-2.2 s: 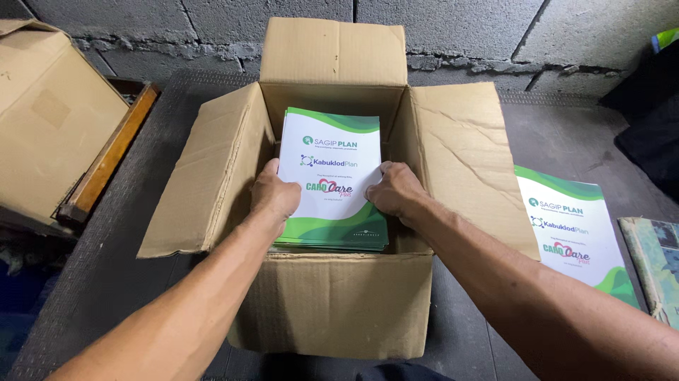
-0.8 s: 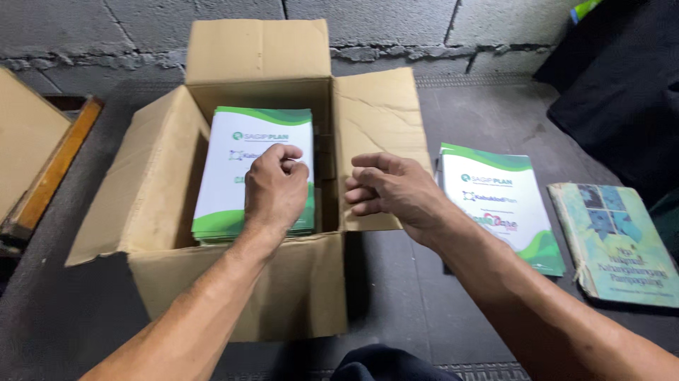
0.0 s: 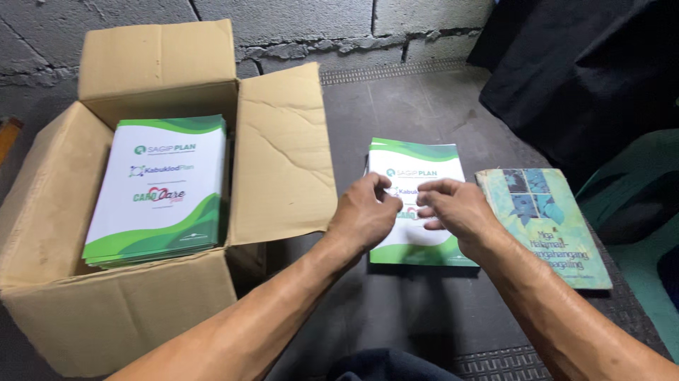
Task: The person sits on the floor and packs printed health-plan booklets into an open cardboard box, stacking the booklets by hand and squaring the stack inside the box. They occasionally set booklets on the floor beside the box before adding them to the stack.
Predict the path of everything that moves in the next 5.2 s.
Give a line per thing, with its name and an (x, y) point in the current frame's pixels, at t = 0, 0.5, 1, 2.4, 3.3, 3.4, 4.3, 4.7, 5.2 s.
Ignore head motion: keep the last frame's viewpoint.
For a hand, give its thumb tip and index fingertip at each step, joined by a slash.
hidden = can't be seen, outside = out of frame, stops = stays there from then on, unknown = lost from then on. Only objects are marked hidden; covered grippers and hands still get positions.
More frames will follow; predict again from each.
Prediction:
green and white Sagip Plan booklet: (416, 201) (421, 206) (424, 208) (410, 212) (391, 225) (376, 226) (372, 222) (391, 214) (406, 214)
green and white Sagip Plan booklet: hidden hidden hidden hidden (502, 212) (489, 213) (524, 216) (544, 213) (544, 213)
left hand: (396, 198)/(388, 186) (388, 226)/(375, 221) (387, 225)/(365, 213) (362, 231)/(364, 220) (341, 227)/(342, 226) (330, 230)/(332, 229) (320, 227)/(325, 229) (340, 217)/(346, 220) (355, 223)/(357, 223)
right hand: (423, 195)/(418, 192) (444, 221)/(461, 207) (453, 220)/(471, 204) (463, 198)/(442, 204) (482, 213)/(478, 220) (482, 215)/(480, 224) (546, 226)/(558, 218) (498, 193)/(491, 195) (461, 189)/(442, 188)

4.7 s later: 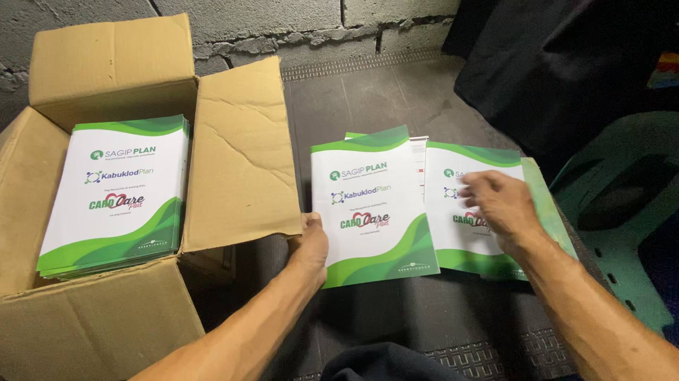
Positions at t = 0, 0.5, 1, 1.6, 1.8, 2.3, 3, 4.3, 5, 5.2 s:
green and white Sagip Plan booklet: (368, 207) (381, 208) (381, 212) (381, 211) (369, 215) (346, 222) (371, 221) (327, 134) (209, 147) (171, 158)
green and white Sagip Plan booklet: hidden hidden hidden hidden (431, 192) (463, 207) (465, 198) stops
left hand: (316, 213)/(324, 216) (333, 218)/(335, 218) (329, 218)/(336, 219) (328, 220)/(336, 221) (320, 219)/(326, 223) (295, 235)/(295, 233) (318, 234)/(316, 220) (258, 152)/(261, 130) (145, 159)/(151, 142) (111, 171)/(118, 153)
right hand: (473, 183)/(467, 185) (431, 180)/(414, 179) (428, 193)/(421, 184) (423, 188)/(424, 192) (451, 185)/(456, 184) (513, 202)/(522, 194) (414, 215)/(419, 208) (395, 118)/(391, 121) (266, 129)/(274, 116) (225, 143)/(235, 122)

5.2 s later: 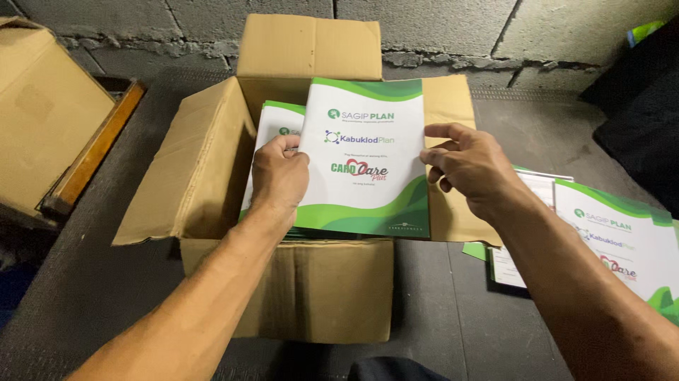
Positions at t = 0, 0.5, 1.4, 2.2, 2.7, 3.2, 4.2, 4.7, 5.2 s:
green and white Sagip Plan booklet: (361, 157) (316, 152) (313, 156) (313, 159) (310, 159) (310, 160) (308, 166) stops
left hand: (304, 157)/(307, 142) (266, 159)/(270, 146) (269, 163)/(274, 149) (267, 165)/(275, 153) (265, 165)/(272, 151) (270, 174)/(268, 157) (365, 161)/(363, 152) (473, 185)/(471, 174) (566, 243)/(551, 229)
right hand: (427, 153)/(426, 135) (362, 152)/(363, 133) (349, 168)/(352, 157) (346, 169)/(351, 159) (345, 171)/(353, 161) (343, 175)/(350, 163) (418, 154)/(411, 149) (520, 187)/(507, 180) (585, 234)/(573, 226)

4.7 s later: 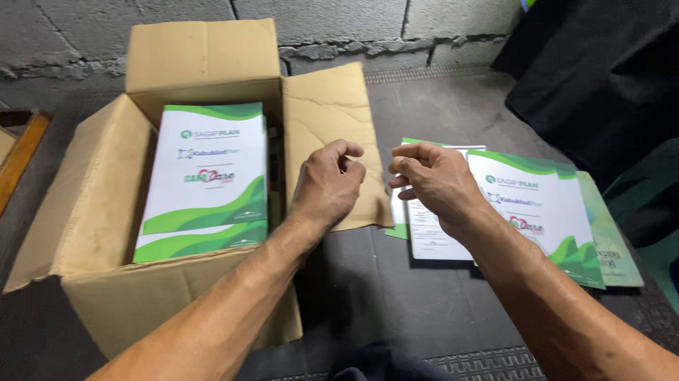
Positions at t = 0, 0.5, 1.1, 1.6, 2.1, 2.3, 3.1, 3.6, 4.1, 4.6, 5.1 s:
green and white Sagip Plan booklet: (520, 214) (520, 214) (520, 214) (516, 218) (516, 218) (513, 213) (495, 175) (434, 147) (379, 155) (354, 160) (346, 163)
left hand: (357, 165)/(359, 155) (453, 207)/(446, 196) (475, 235)/(456, 229) (478, 230)/(466, 236) (475, 227)/(469, 214) (478, 223)/(472, 198) (438, 189)/(437, 164) (362, 140)/(362, 123) (254, 131)/(251, 131) (265, 114)/(234, 102) (263, 113)/(233, 103)
right hand: (399, 160)/(394, 155) (473, 196)/(468, 190) (533, 218)/(539, 209) (536, 233)/(559, 218) (536, 231)/(557, 222) (536, 229)/(555, 224) (540, 172)/(530, 175) (488, 138)/(483, 133) (428, 140)/(427, 138) (397, 142)/(399, 139) (386, 144)/(387, 143)

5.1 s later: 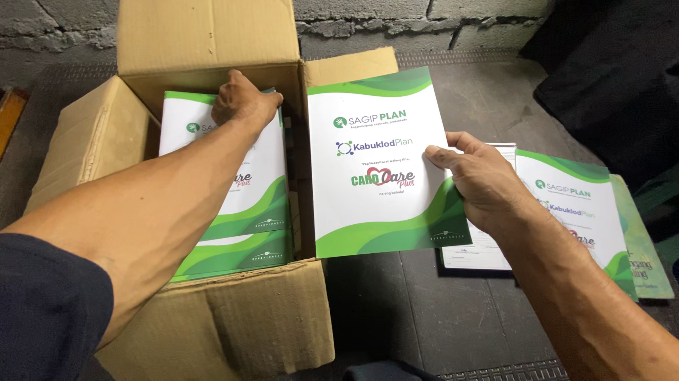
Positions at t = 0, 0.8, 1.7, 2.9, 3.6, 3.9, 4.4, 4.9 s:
green and white Sagip Plan booklet: (225, 167) (207, 156) (224, 152) (227, 165) (232, 163) (229, 161) (215, 174) (215, 174)
green and white Sagip Plan booklet: (382, 164) (329, 125) (278, 107) hidden hidden hidden hidden hidden
left hand: (279, 99)/(244, 86) (202, 24)/(191, 33) (229, 29)/(218, 40) (189, 161)/(178, 139) (198, 161)/(172, 131) (196, 156)/(173, 130) (227, 140)/(223, 131) (347, 150)/(350, 140)
right hand: (433, 147)/(429, 143) (376, 101)/(369, 99) (289, 141)/(279, 123) (282, 153)/(272, 147) (280, 160)/(288, 138) (273, 158)/(289, 137) (287, 136)/(287, 123) (431, 139)/(420, 130)

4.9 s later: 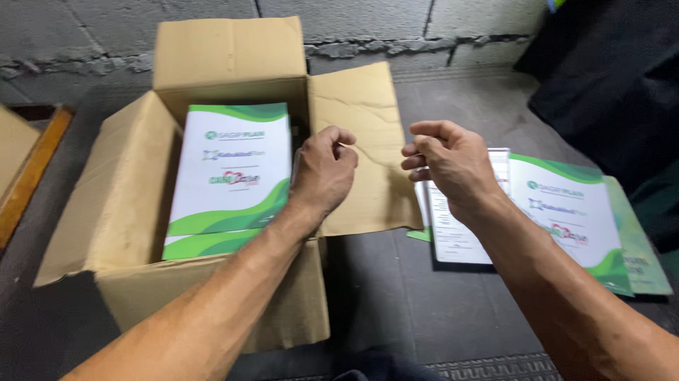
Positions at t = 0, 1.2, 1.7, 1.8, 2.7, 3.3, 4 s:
green and white Sagip Plan booklet: (562, 220) (562, 220) (555, 225) (558, 225) (512, 226) (510, 215) (506, 215)
left hand: (346, 148)/(349, 141) (506, 238)/(486, 226) (515, 231)/(508, 235) (513, 229)/(505, 229) (454, 232)/(446, 219) (560, 253)/(487, 201) (547, 252)/(482, 205)
right hand: (420, 137)/(411, 131) (548, 247)/(564, 226) (550, 249)/(584, 230) (553, 249)/(585, 229) (563, 224)/(555, 222) (568, 207)/(535, 206) (560, 206)/(530, 204)

